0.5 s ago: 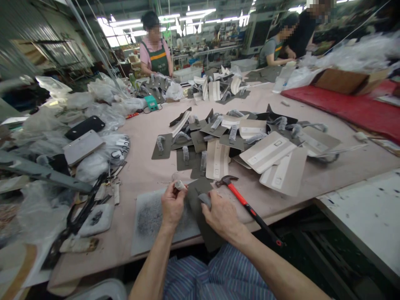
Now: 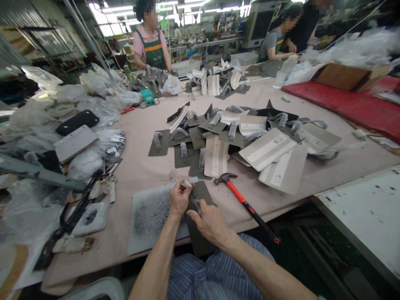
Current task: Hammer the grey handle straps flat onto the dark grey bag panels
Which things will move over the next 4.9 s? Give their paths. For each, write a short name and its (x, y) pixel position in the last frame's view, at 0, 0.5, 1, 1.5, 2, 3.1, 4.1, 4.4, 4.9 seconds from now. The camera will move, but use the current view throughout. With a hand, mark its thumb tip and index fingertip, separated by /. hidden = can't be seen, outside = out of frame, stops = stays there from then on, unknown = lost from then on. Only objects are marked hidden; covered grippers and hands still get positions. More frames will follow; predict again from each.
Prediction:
red-handled claw hammer: (246, 205) (241, 199) (236, 197) (267, 159) (235, 196) (246, 206) stops
small metal punch tool: (185, 184) (189, 185) (193, 188) (194, 188) (193, 189) hidden (167, 194) (184, 180) (189, 180)
dark grey bag panel with handle: (199, 163) (199, 163) (199, 163) (199, 163) (199, 163) (199, 163) (198, 213) (199, 215) (202, 215)
left hand: (193, 185)/(190, 182) (194, 187)/(193, 184) (195, 192)/(198, 189) stops
right hand: (191, 211)/(198, 206) (235, 199)/(239, 196) (232, 192)/(231, 200) (247, 170)/(241, 174) (233, 197)/(234, 195) (170, 197)/(167, 187) (201, 204)/(197, 193) (200, 209)/(196, 200) (225, 203)/(224, 196)

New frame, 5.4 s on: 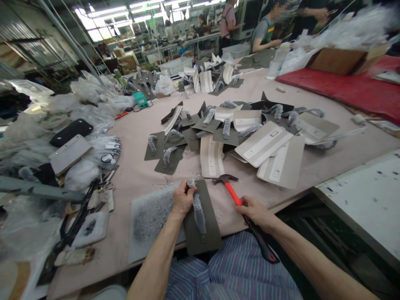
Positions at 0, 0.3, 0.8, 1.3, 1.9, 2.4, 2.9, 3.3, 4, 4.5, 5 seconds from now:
red-handled claw hammer: (241, 206) (232, 187) (218, 189) (230, 193) (242, 207) (242, 207) (242, 207) (242, 203) (232, 188) (246, 165) (238, 198)
small metal punch tool: (191, 184) (192, 184) (192, 184) (191, 185) (175, 174) (177, 182) (185, 185) (189, 184) (193, 184) (195, 186) (195, 188)
dark grey bag panel with handle: (201, 217) (201, 218) (201, 219) (200, 218) (188, 221) (200, 220) (201, 219) (203, 219) stops
left hand: (194, 188)/(194, 183) (194, 189)/(196, 184) (194, 189)/(196, 186) (194, 190)/(195, 185) (183, 177)/(179, 173) (186, 183)/(182, 180) (192, 186)/(189, 182) (195, 187)/(193, 184) (196, 188)/(197, 186) (197, 191)/(199, 187) (198, 192)/(199, 188)
right hand: (238, 207)/(239, 207) (227, 189)/(229, 196) (223, 182)/(227, 187) (228, 202)/(223, 192) (190, 214)/(191, 212) (196, 208)/(197, 198) (202, 206)/(202, 198) (239, 199)/(243, 195) (225, 189)/(228, 197) (231, 175)/(231, 181) (234, 196)/(236, 201)

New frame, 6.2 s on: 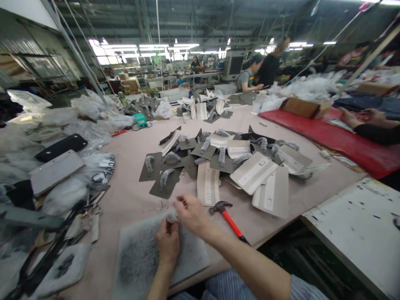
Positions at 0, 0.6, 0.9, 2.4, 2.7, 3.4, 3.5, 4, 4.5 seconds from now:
red-handled claw hammer: (236, 230) hidden hidden (240, 232) (240, 233) (215, 215) (219, 199) (223, 218) (238, 247)
small metal punch tool: (171, 217) (172, 219) (172, 219) (179, 209) (180, 207) (186, 210) (186, 210) (187, 212) (183, 209)
dark grey bag panel with handle: (166, 181) (164, 186) (166, 184) (196, 248) (196, 247) (196, 249) stops
left hand: (177, 220)/(176, 217) (177, 220)/(176, 218) (177, 220)/(176, 217) (186, 210)/(183, 207) (187, 210)/(184, 208) (188, 215)/(190, 213) (188, 215)/(190, 211) (188, 216)/(190, 212) (190, 213)/(187, 209)
right hand: (182, 200)/(183, 200) (162, 180)/(167, 174) (166, 182)/(170, 171) (235, 229)/(236, 223) (239, 235)/(238, 231) (213, 214)/(218, 219) (216, 199)/(222, 206) (223, 219)/(226, 226) (200, 252)/(188, 249)

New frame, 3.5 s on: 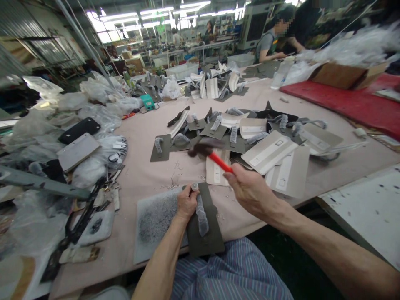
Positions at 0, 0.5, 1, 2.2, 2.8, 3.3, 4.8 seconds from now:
red-handled claw hammer: (229, 171) (231, 193) (246, 218) (246, 218) (246, 218) (246, 218) (234, 190)
small metal punch tool: (194, 187) (195, 188) (192, 186) (183, 187) (191, 191) (193, 191) (197, 197)
dark grey bag panel with handle: (204, 220) (203, 221) (205, 222) (207, 227) (206, 230) stops
left hand: (197, 191)/(198, 187) (197, 192)/(199, 189) (198, 189)/(196, 186) (191, 189)/(187, 187) (198, 194)/(195, 190) (200, 196)/(198, 192) (199, 201)/(202, 197)
right hand: (225, 174)/(230, 181) (231, 195)/(233, 202) (207, 221)/(196, 219) (199, 205)/(204, 196) (200, 209)/(200, 205) (200, 216)/(201, 208) (231, 190)/(234, 196)

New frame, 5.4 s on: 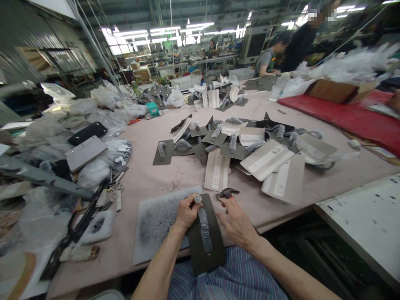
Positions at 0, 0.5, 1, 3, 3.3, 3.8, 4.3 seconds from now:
red-handled claw hammer: (234, 208) (246, 217) stops
small metal punch tool: (198, 200) (179, 195) (174, 208) (170, 197) (171, 198) stops
dark grey bag panel with handle: (206, 233) (203, 239) outside hidden hidden hidden hidden
dark grey bag panel with handle: (163, 152) (163, 152) (163, 152) (163, 152) (156, 173) (152, 164) (202, 244)
left hand: (200, 204)/(201, 202) (186, 196)/(183, 196) (179, 211)/(179, 207) (165, 199)/(170, 192) (166, 201)/(171, 197) (169, 198)/(172, 193) (169, 200)/(172, 194)
right hand: (219, 216)/(218, 204) (211, 225)/(207, 211) outside/(95, 295) (189, 156)/(179, 156) (158, 164)/(147, 159) (150, 153)/(149, 148) (200, 231)/(197, 230)

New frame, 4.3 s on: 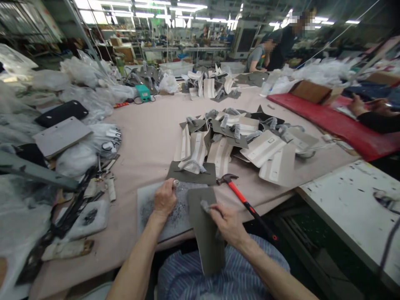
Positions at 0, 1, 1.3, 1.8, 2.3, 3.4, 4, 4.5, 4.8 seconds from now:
red-handled claw hammer: (247, 205) (247, 205) (247, 205) (247, 205) (244, 204) (275, 168) (244, 195) (254, 202) (254, 202)
small metal punch tool: (176, 183) (169, 182) (196, 181) (199, 185) (201, 185) (205, 187) (205, 188) (185, 175) (197, 180)
dark grey bag panel with handle: (206, 227) (208, 222) (209, 222) (208, 220) (210, 221) (211, 221) (212, 221) (210, 215) (215, 211)
left hand: (172, 186)/(174, 181) (171, 185)/(170, 180) (199, 183)/(196, 179) (207, 187)/(202, 185) (207, 188)/(204, 185) (208, 193)/(210, 189) (209, 193)/(208, 189) (196, 175)/(190, 174) (206, 182)/(200, 179)
right hand: (210, 213)/(206, 213) (214, 210)/(210, 205) (215, 207)/(211, 203) (210, 215)/(210, 203) (247, 204)/(249, 200) (265, 179)/(258, 186) (241, 198)/(237, 192) (218, 209)/(217, 210) (217, 205)/(217, 201)

